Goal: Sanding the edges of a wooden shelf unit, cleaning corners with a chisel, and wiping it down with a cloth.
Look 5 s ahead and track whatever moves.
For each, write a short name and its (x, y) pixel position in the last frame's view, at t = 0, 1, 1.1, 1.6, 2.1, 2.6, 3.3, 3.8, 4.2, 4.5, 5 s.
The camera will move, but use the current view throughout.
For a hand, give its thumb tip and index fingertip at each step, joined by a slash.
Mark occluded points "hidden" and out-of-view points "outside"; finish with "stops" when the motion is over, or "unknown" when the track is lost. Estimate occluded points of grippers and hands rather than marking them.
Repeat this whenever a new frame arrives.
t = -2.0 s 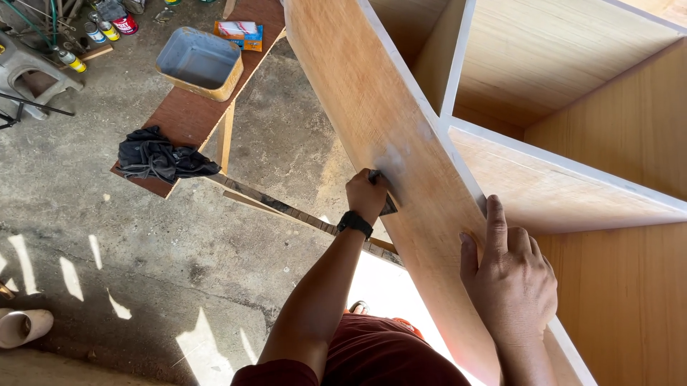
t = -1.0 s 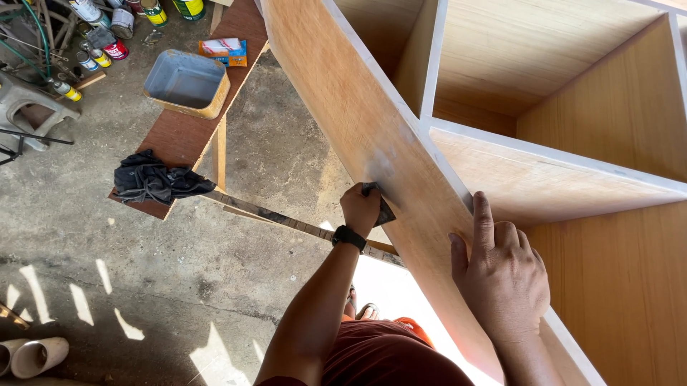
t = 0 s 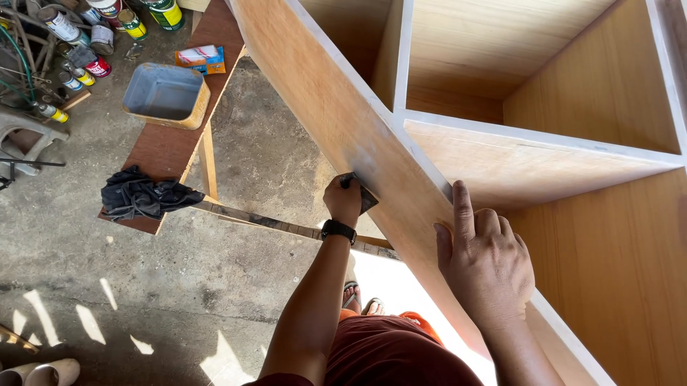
folded dark sandpaper: (363, 193) (356, 198) (357, 197) (362, 192) (361, 191) (363, 193) (364, 197) (356, 186) (352, 183) (354, 184) (360, 193)

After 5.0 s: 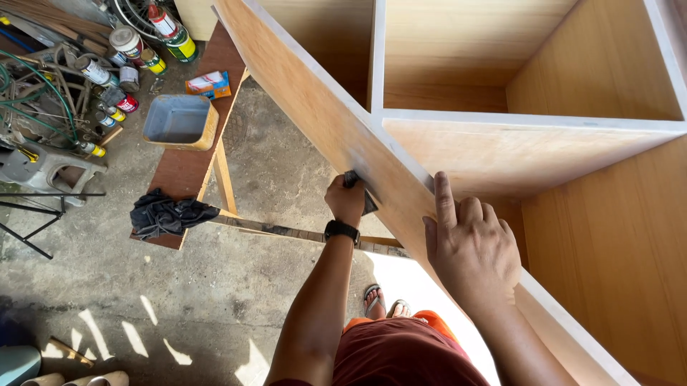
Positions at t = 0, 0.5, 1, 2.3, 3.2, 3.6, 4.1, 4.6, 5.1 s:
folded dark sandpaper: (362, 193) (353, 182) (362, 191) (359, 186) (363, 191) (365, 189) (362, 183) (328, 178) (354, 256)
left hand: (360, 184)/(361, 184) (349, 178)/(351, 173) (358, 182)/(356, 175) (352, 180)/(355, 176) (355, 184)/(357, 176) (358, 182)/(360, 176) (358, 172)/(356, 167) (331, 166)/(327, 167) (355, 250)/(349, 255)

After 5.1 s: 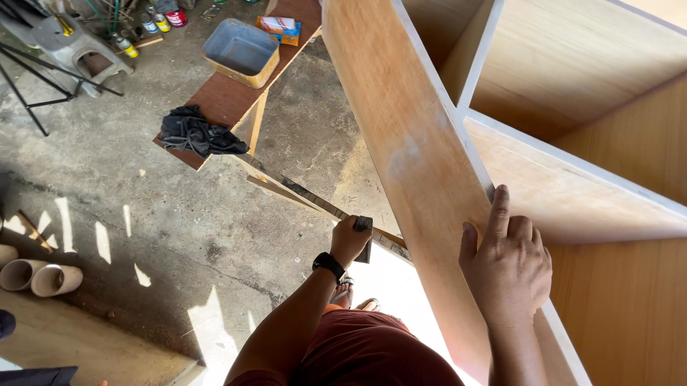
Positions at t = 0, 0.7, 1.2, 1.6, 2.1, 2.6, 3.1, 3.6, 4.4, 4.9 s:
folded dark sandpaper: (364, 237) (374, 222) (346, 161) (350, 158) (304, 141) (244, 117) (231, 107) stops
left hand: (366, 233)/(360, 235) (377, 218)/(372, 218) (352, 164)/(349, 165) (358, 162)/(360, 159) (313, 144)/(313, 141) (240, 114)/(243, 114) (288, 83)/(285, 62) (326, 119)/(347, 134) (434, 42)/(425, 41) outside/(444, 1)
right hand: (472, 225)/(507, 189) (470, 226)/(507, 190) (432, 162)/(469, 128) (426, 135)/(448, 97) (352, 139)/(346, 122) (308, 143)/(302, 130) (349, 133)/(333, 130) (329, 99)/(329, 83) (453, 118)/(464, 101) (460, 114)/(494, 105)

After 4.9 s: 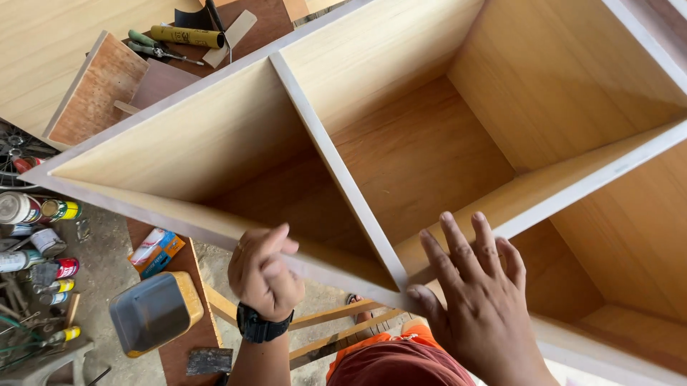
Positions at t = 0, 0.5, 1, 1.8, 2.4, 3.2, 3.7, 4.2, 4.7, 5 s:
green-handled chisel: (148, 42) (148, 42) (148, 42) (148, 42) (148, 42) (148, 42) (148, 42) (148, 42) (148, 42) (109, 38)
left hand: (271, 265)/(284, 229) (280, 261)/(289, 230) (280, 251)/(296, 227) (253, 380)/outside outside outside outside outside outside (48, 122)/(62, 97)
right hand: (412, 289)/(426, 239) (413, 279)/(427, 239) (449, 265)/(443, 235) (299, 381)/(285, 378) outside outside (36, 348)/(32, 346) outside outside/(12, 85) (117, 34)/(124, 35)

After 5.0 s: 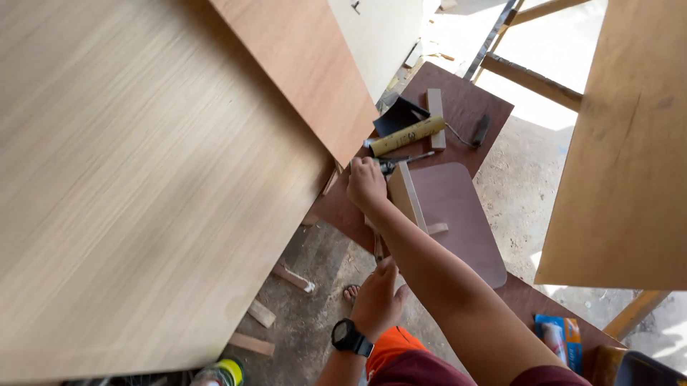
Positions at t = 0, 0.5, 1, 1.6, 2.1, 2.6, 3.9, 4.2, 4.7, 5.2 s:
green-handled chisel: (362, 175) (349, 206) (327, 259) outside outside outside outside outside outside (658, 135)
left hand: (406, 288)/(401, 253) (436, 260)/(443, 253) (376, 331)/(370, 307) outside outside outside outside outside outside outside
right hand: (352, 173)/(354, 172) (344, 175)/(343, 173) (324, 269)/(320, 250) outside outside outside outside outside outside (678, 124)/(649, 138)

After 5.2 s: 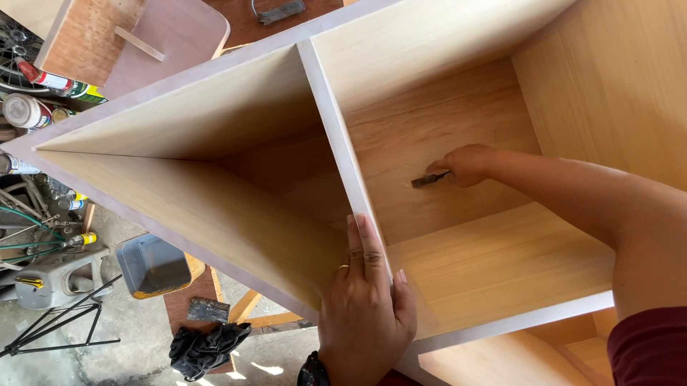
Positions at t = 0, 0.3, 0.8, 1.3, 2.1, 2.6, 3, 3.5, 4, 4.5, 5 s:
green-handled chisel: (438, 176) (428, 186) (428, 188) (426, 185) stops
right hand: (449, 176)/(427, 170) (446, 184)/(416, 183) (448, 192)/(416, 182) (445, 190)/(415, 182) (450, 189)/(413, 182) (446, 184)/(413, 182) (448, 174)/(411, 182) (447, 177)/(409, 181) (446, 176)/(409, 180) (449, 170)/(410, 180) (449, 177)/(414, 181)

